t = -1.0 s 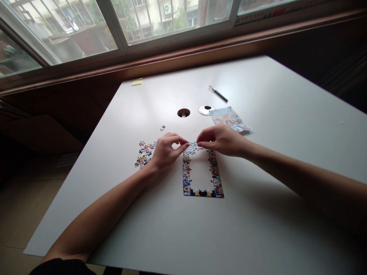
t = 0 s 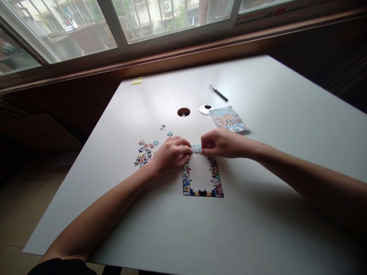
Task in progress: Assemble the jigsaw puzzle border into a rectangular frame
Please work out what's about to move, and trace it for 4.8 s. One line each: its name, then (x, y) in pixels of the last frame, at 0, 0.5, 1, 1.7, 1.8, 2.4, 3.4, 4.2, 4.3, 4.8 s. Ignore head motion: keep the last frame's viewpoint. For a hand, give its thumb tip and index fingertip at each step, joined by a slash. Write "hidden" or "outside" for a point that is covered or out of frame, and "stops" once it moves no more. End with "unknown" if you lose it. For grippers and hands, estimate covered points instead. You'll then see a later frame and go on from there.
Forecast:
light blue jigsaw piece: (196, 150) (196, 150) (197, 150) (195, 150) (195, 150) (197, 151) (198, 149) (194, 141) (194, 142) (195, 144)
left hand: (188, 153)/(192, 156) (188, 153)/(192, 156) (187, 154)/(192, 156) (187, 154)/(193, 156) (187, 154)/(193, 155) (186, 155)/(195, 155) (198, 150)/(195, 152) (194, 140)/(192, 140) (195, 142)/(194, 141) (198, 144)/(197, 143)
right hand: (205, 151)/(209, 152) (204, 151)/(207, 153) (204, 150)/(205, 151) (208, 150)/(198, 156) (209, 150)/(199, 155) (211, 141)/(205, 146) (211, 146)/(197, 148) (203, 143)/(197, 146) (199, 141)/(195, 143) (195, 148)/(195, 138)

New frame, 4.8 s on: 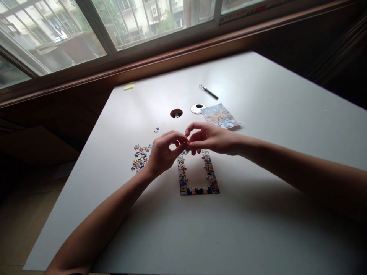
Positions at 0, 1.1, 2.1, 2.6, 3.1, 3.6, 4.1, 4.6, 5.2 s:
left hand: (190, 144)/(190, 143) (187, 142)/(186, 140) (186, 141)/(183, 140) (185, 141)/(182, 140) (186, 143)/(186, 143) (185, 143)/(185, 142) (185, 151)/(190, 152) (183, 153)/(188, 156) (178, 148)/(186, 152)
right hand: (187, 148)/(187, 139) (189, 142)/(191, 143) (190, 138)/(187, 140) (190, 140)/(190, 141) (193, 143)/(195, 146) (191, 142)/(192, 144) (200, 147)/(203, 149) (200, 150)/(202, 151) (199, 146)/(201, 148)

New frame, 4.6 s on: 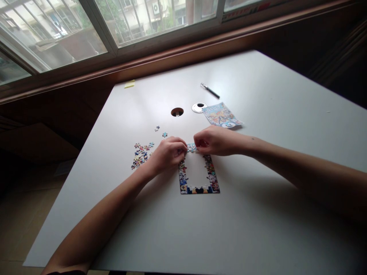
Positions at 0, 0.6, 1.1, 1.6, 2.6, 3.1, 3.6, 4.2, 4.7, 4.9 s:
left hand: (183, 152)/(189, 155) (178, 147)/(186, 151) (176, 147)/(182, 152) (181, 151)/(190, 155) (179, 153)/(192, 153) (180, 153)/(193, 153) (180, 154)/(192, 153) (185, 154)/(191, 150) (201, 186)/(191, 147) (201, 185)/(191, 146)
right hand: (200, 149)/(203, 150) (200, 145)/(201, 147) (200, 146)/(202, 147) (199, 148)/(203, 149) (198, 149)/(203, 150) (197, 149)/(199, 149) (199, 149)/(196, 154) (198, 150)/(201, 155) (191, 174)/(188, 146) (191, 171)/(187, 145)

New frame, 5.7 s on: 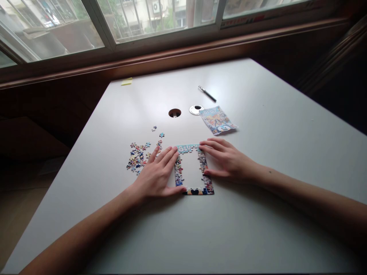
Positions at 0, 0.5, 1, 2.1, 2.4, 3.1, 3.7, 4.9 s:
blue and white jigsaw piece: hidden hidden hidden (149, 167) (149, 167) (160, 166) (162, 161) (193, 149)

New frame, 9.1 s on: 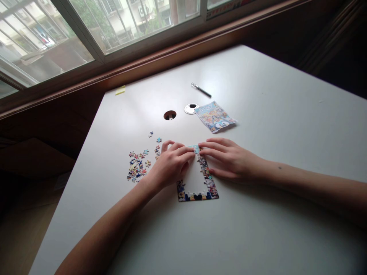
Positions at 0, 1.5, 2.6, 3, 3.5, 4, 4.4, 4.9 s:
multicolored jigsaw piece: hidden hidden (139, 172) (156, 181) (156, 178) (152, 174) (148, 174) (147, 173)
left hand: (190, 158)/(197, 158) (137, 173)/(143, 164) (137, 174)/(141, 175) (152, 177)/(160, 174) (154, 180)/(158, 176) (149, 176)/(155, 178) (145, 174)/(151, 174) (146, 172)/(153, 161)

